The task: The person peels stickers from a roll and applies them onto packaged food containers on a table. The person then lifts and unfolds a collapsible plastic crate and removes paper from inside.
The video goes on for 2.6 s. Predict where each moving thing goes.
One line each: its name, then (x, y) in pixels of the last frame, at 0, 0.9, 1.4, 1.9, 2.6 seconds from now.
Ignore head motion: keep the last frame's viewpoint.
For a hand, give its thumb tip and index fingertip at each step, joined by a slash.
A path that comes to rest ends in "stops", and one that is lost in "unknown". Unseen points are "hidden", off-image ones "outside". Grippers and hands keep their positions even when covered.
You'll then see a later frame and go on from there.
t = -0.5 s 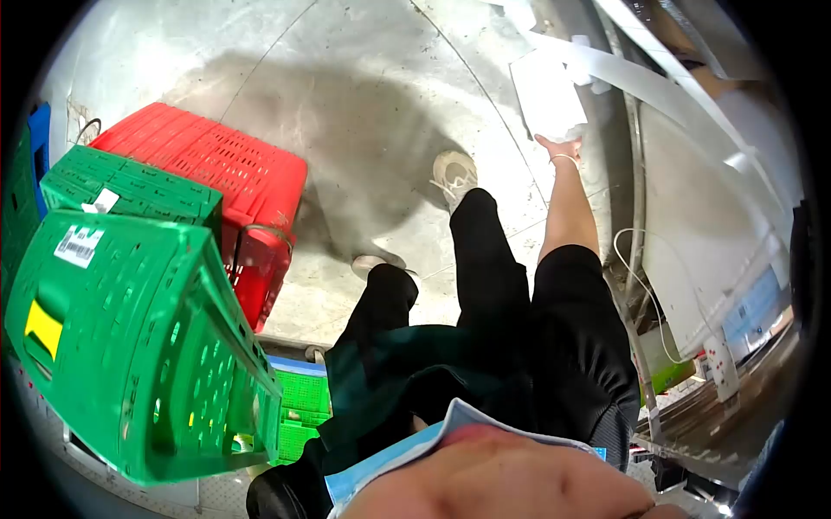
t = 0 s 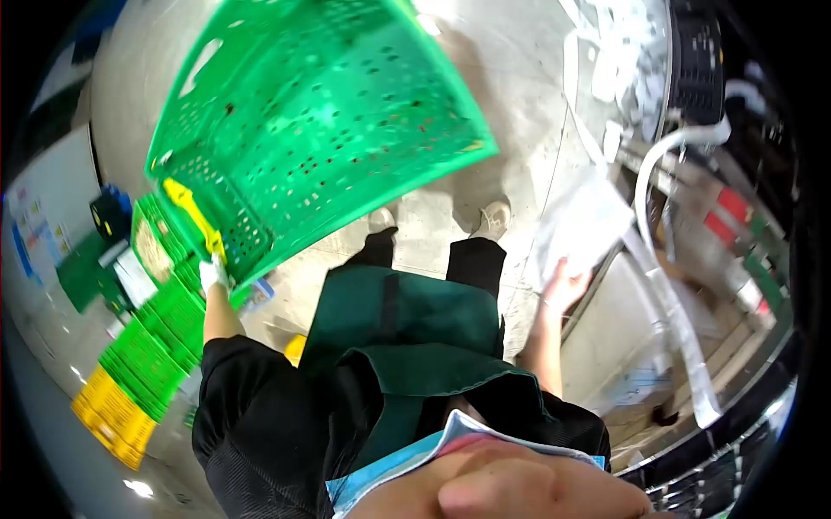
green plastic crate with yellow latches: (312, 130) (256, 165) (281, 162) stops
white paper sheet: (579, 230) (422, 73) (400, 92) (371, 106) (463, 84)
left hand: (216, 250)/(217, 257) (182, 213)/(192, 213) (193, 215)/(197, 212) stops
right hand: (563, 258)/(576, 252) (381, 84)/(437, 97) (375, 100)/(424, 82) (363, 123)/(373, 108) (469, 111)/(474, 99)

